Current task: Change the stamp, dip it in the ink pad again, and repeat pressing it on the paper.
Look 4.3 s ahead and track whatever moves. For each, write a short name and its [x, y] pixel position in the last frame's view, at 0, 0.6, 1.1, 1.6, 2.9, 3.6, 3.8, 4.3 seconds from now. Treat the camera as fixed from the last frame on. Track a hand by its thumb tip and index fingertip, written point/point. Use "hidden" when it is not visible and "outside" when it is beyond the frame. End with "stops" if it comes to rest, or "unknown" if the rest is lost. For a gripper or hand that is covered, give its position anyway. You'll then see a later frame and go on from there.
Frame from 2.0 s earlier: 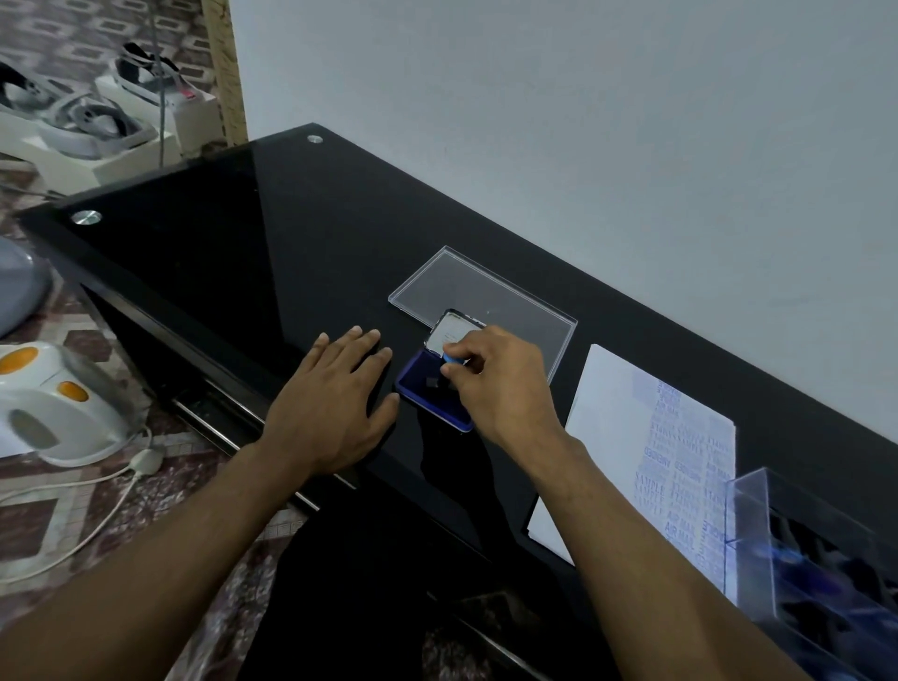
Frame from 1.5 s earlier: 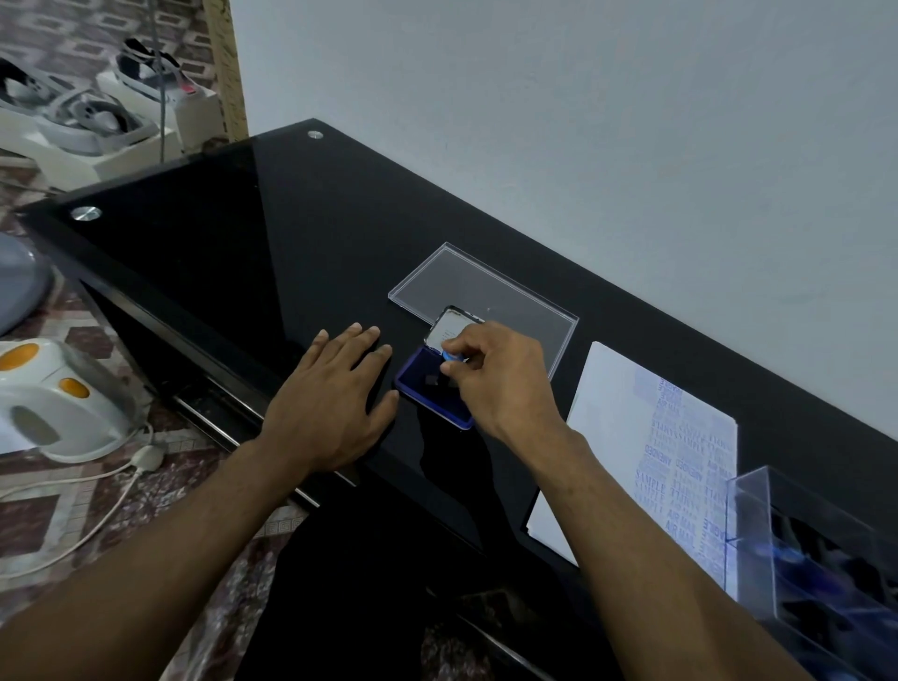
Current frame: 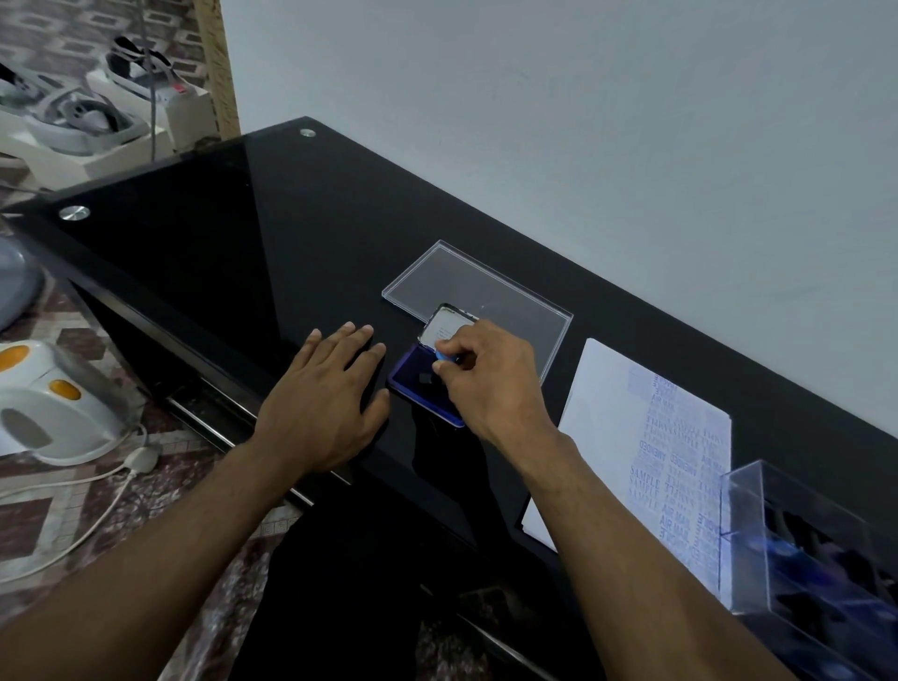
black rubber stamp with blue top: [438, 362] [482, 368] [647, 412] [682, 395] [652, 387] stops
left hand: [387, 388]/[377, 345] [409, 382]/[401, 333] [572, 416]/[567, 364] [620, 395]/[608, 352] [612, 386]/[605, 351] stops
right hand: [441, 356]/[438, 343] [490, 366]/[491, 342] [658, 408]/[663, 389] [689, 391]/[696, 370] [657, 375]/[662, 362] [660, 370]/[660, 364] stops

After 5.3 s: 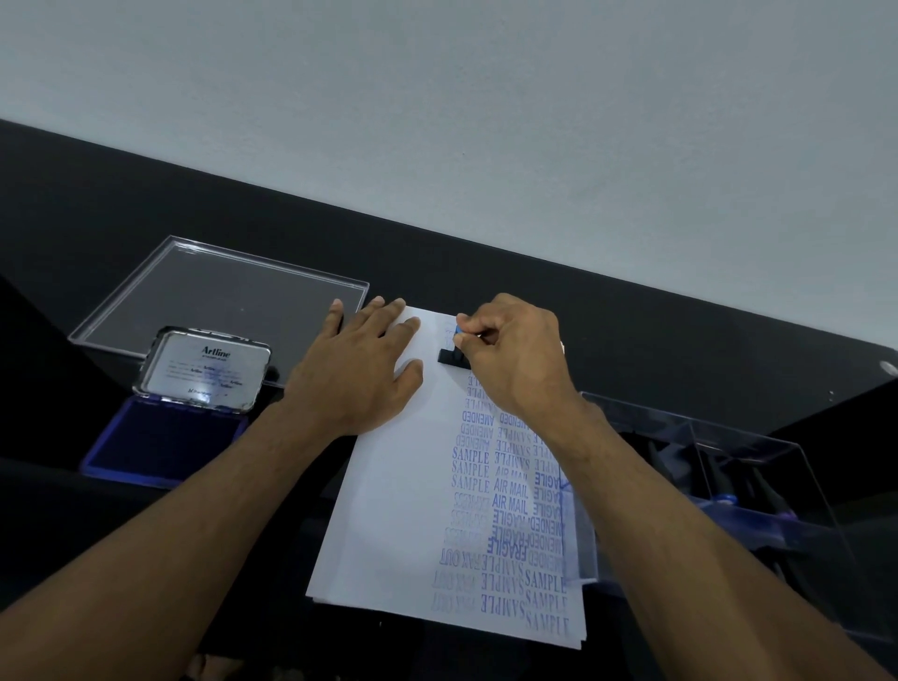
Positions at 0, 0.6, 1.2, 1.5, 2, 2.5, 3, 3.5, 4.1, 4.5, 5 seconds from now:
black rubber stamp with blue top: [457, 350] [457, 351] [505, 340] [504, 342] [508, 354] [664, 453] [751, 560] [704, 584] hidden hidden hidden
left hand: [417, 360]/[412, 315] [416, 360]/[411, 316] [416, 359]/[411, 315] [418, 360]/[413, 315] [418, 358]/[413, 312] [535, 432]/[529, 374] [628, 535]/[618, 471] [617, 538]/[611, 471] [612, 535]/[612, 472] [662, 548]/[637, 477] [763, 563]/[746, 492]
right hand: [458, 327]/[458, 319] [460, 325]/[460, 320] [534, 317]/[530, 314] [533, 320]/[529, 320] [537, 329]/[533, 329] [677, 411]/[673, 413] [709, 532]/[696, 503] [662, 552]/[657, 542] [657, 537]/[662, 560] [762, 555]/[733, 570] [840, 603]/[830, 610]

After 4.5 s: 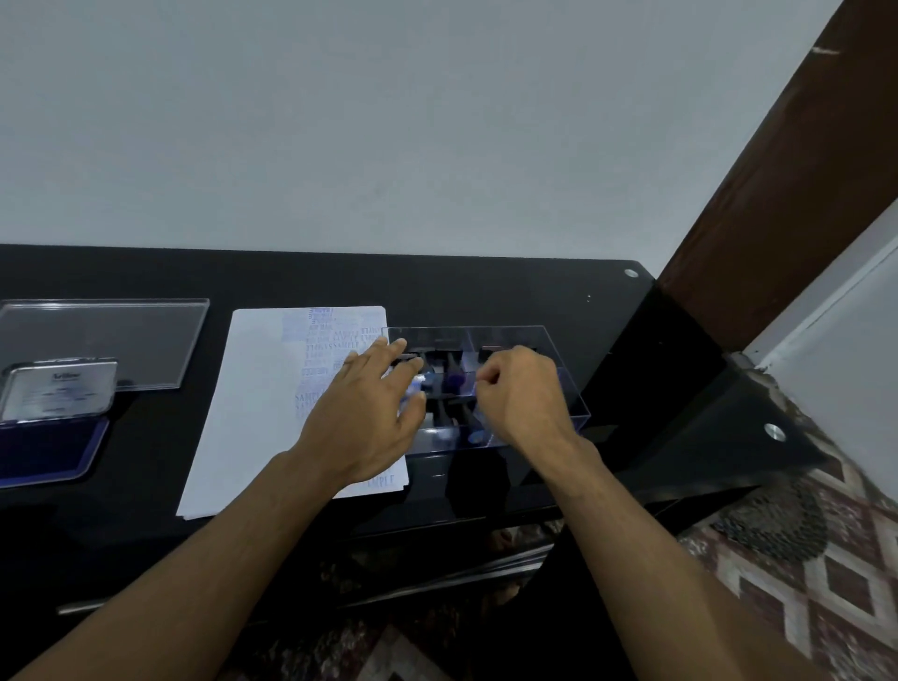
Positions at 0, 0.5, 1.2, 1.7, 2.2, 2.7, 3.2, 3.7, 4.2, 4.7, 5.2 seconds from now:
black rubber stamp with purple top: hidden hidden hidden [541, 382] [534, 389] [503, 362] [275, 354] [13, 405] outside outside outside
left hand: [419, 391]/[417, 365] [492, 386]/[489, 354] [486, 391]/[484, 358] [486, 391]/[482, 357] [487, 392]/[483, 358] [459, 381]/[451, 352] [245, 394]/[243, 355] outside outside outside outside
right hand: [499, 386]/[482, 400] [557, 403]/[556, 410] [533, 403]/[543, 412] [528, 371]/[529, 377] [523, 388]/[523, 369] [491, 363]/[495, 345] [275, 351]/[275, 321] [20, 407]/[12, 386] outside outside outside

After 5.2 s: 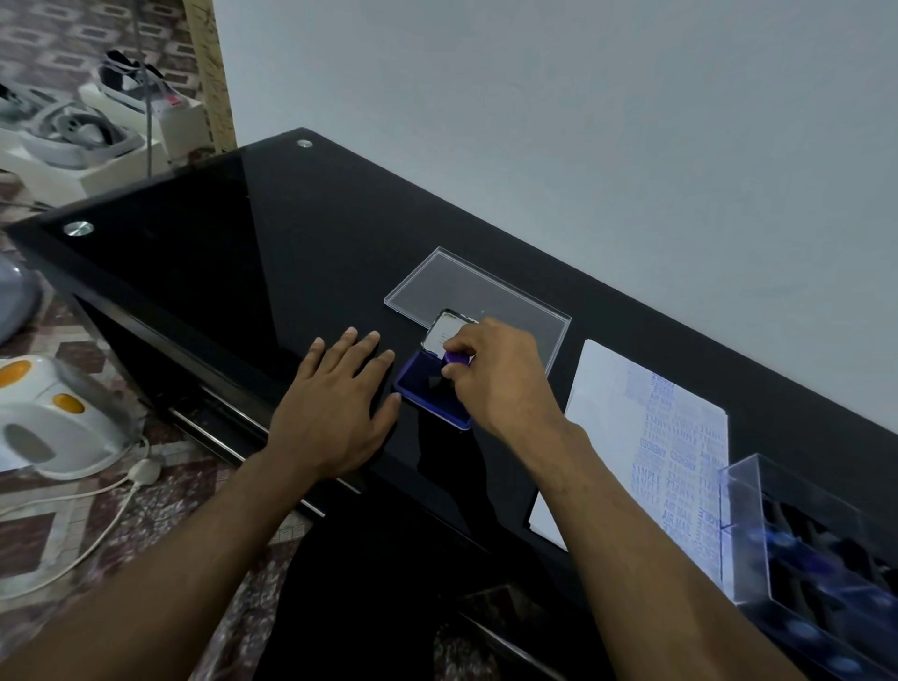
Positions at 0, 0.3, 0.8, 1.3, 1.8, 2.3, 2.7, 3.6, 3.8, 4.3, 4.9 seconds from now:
black rubber stamp with purple top: [449, 366] [448, 367] [450, 370] [448, 368] [450, 368] [552, 384] [665, 410] [656, 389] [653, 390] stops
left hand: [399, 390]/[388, 351] [399, 390]/[388, 351] [399, 389]/[387, 350] [399, 390]/[387, 350] [399, 391]/[388, 350] [489, 386]/[482, 340] [597, 402]/[588, 357] [611, 398]/[600, 363] stops
right hand: [448, 362]/[446, 343] [447, 365]/[446, 349] [450, 367]/[449, 353] [447, 367]/[445, 357] [450, 369]/[448, 353] [558, 378]/[552, 361] [671, 408]/[669, 384] [663, 380]/[663, 367] [657, 382]/[660, 366] stops

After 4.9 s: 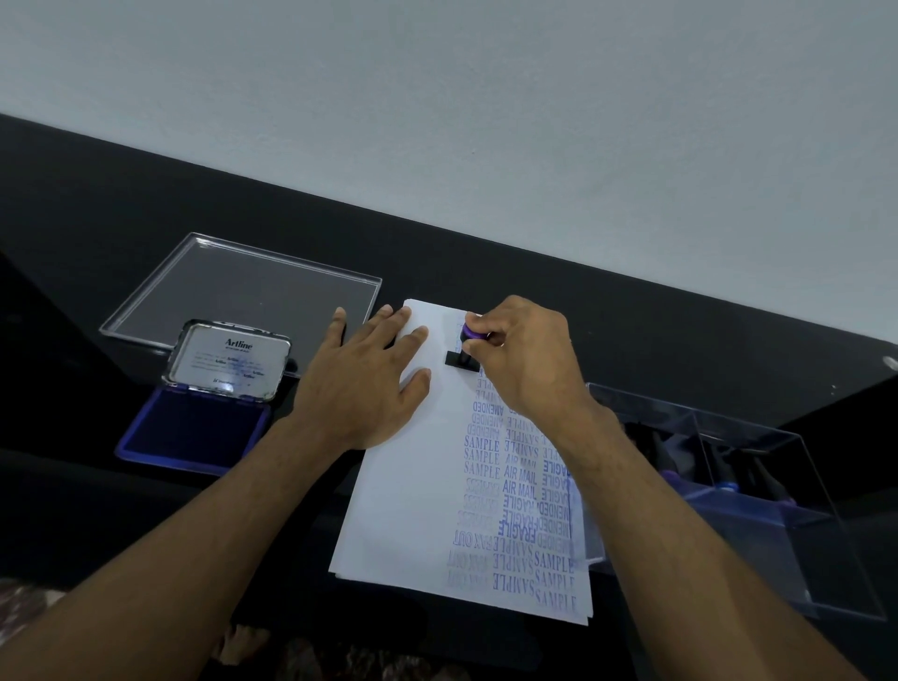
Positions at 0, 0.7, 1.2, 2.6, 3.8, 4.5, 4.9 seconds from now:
black rubber stamp with purple top: [467, 347] [468, 347] [468, 348] [523, 347] [381, 362] [166, 401] [146, 414]
left hand: [427, 366]/[419, 327] [428, 368]/[419, 327] [425, 368]/[417, 327] [424, 368]/[417, 326] [289, 408]/[278, 343] [108, 463]/[104, 388] [108, 466]/[111, 394]
right hand: [467, 335]/[472, 315] [468, 336]/[472, 317] [469, 336]/[470, 320] [548, 332]/[547, 308] [397, 339]/[394, 315] [164, 391]/[165, 356] [144, 405]/[142, 389]

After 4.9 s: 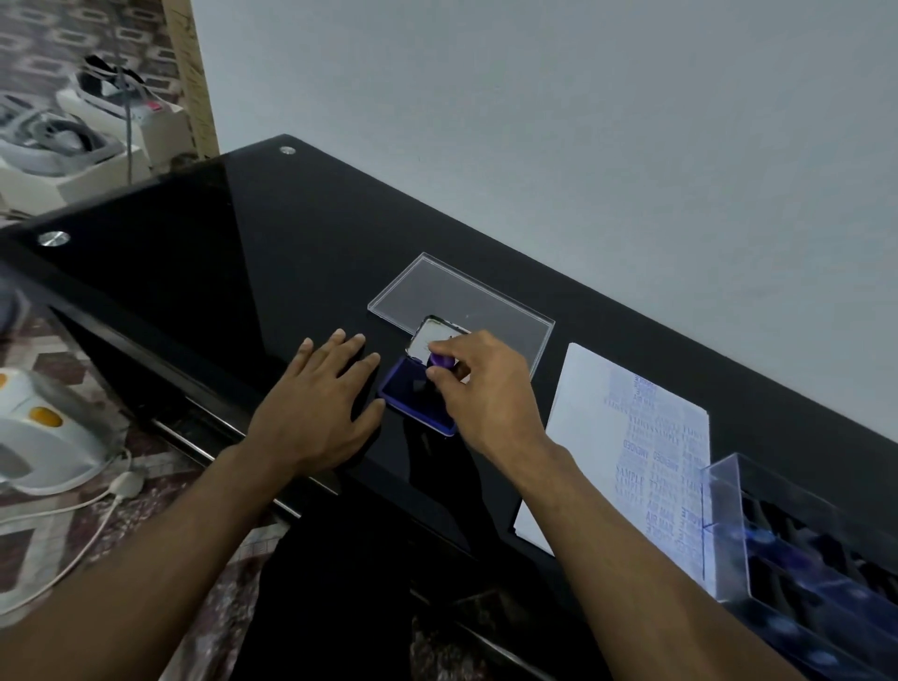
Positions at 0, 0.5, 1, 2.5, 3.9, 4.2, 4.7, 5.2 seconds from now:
black rubber stamp with purple top: [434, 369] [434, 377] [433, 377] [432, 374] [648, 406] [642, 393] [634, 397] [632, 398]
left hand: [382, 398]/[374, 351] [383, 397]/[374, 352] [382, 397]/[373, 352] [383, 398]/[374, 352] [586, 408]/[583, 369] stops
right hand: [437, 363]/[433, 352] [431, 372]/[432, 354] [433, 372]/[432, 351] [432, 368]/[435, 345] [651, 399]/[660, 380] [646, 387]/[654, 365] [642, 388]/[647, 369] [638, 388]/[644, 372]

